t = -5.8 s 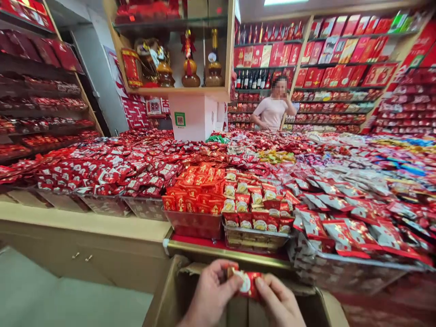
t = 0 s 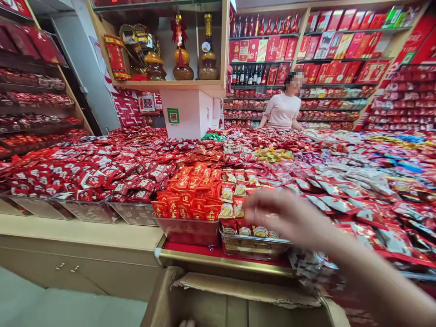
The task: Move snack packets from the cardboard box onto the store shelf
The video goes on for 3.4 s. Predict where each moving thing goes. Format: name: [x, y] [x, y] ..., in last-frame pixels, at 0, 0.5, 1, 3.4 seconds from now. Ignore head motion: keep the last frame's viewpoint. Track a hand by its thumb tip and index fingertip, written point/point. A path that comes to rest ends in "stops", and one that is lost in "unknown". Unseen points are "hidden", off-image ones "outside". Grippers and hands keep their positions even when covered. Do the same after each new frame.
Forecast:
red and white snack packet: hidden hidden outside [234, 281]
left hand: [199, 269]/[198, 263] [201, 304]/[202, 294] outside [225, 276]/[219, 259]

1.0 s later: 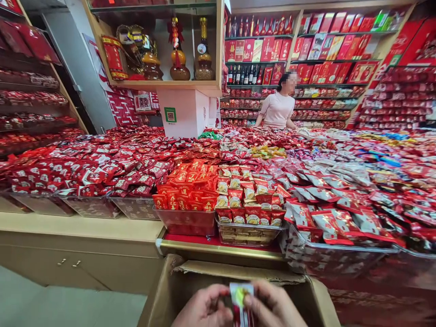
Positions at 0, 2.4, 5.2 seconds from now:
red and white snack packet: [241, 302] [227, 255] [271, 184]
left hand: [232, 312]/[237, 297] [220, 252]/[215, 240] unknown
right hand: [242, 296]/[243, 304] [232, 262]/[226, 239] [273, 180]/[272, 177]

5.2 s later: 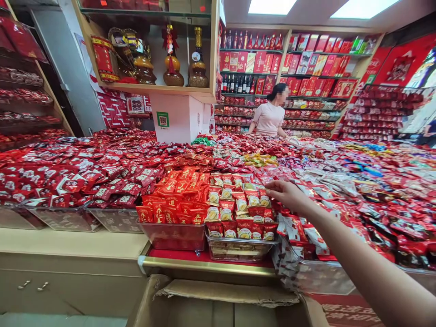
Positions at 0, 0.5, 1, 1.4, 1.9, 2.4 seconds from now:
red and white snack packet: [264, 197] [273, 193] [264, 197] [264, 183] [229, 172] [226, 179]
right hand: [266, 192]/[265, 189] [271, 183]/[271, 183] [261, 186]/[261, 186] [263, 174]/[265, 174] [232, 164]/[230, 164] [222, 173]/[222, 174]

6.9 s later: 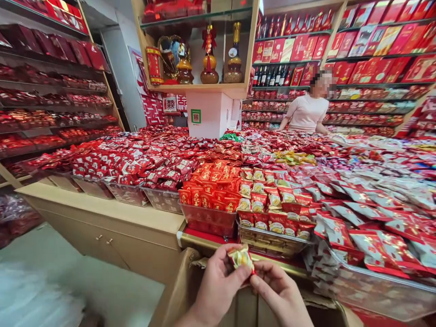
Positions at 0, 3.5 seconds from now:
red and white snack packet: [241, 261] [245, 173]
left hand: [252, 269]/[245, 253] [201, 252]/[201, 262]
right hand: [257, 276]/[255, 268] [256, 174]/[251, 172]

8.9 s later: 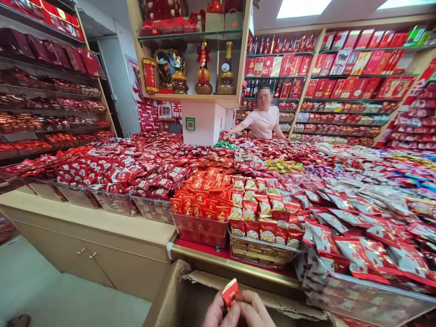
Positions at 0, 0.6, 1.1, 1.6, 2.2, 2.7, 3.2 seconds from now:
red and white snack packet: [230, 293] [250, 238] [265, 198] [262, 186] stops
left hand: [237, 308]/[240, 292] [199, 259]/[200, 264] [200, 265]/[201, 261] [193, 264]/[195, 266] [191, 268]/[193, 266] [197, 277]/[199, 273] [227, 258]/[225, 262]

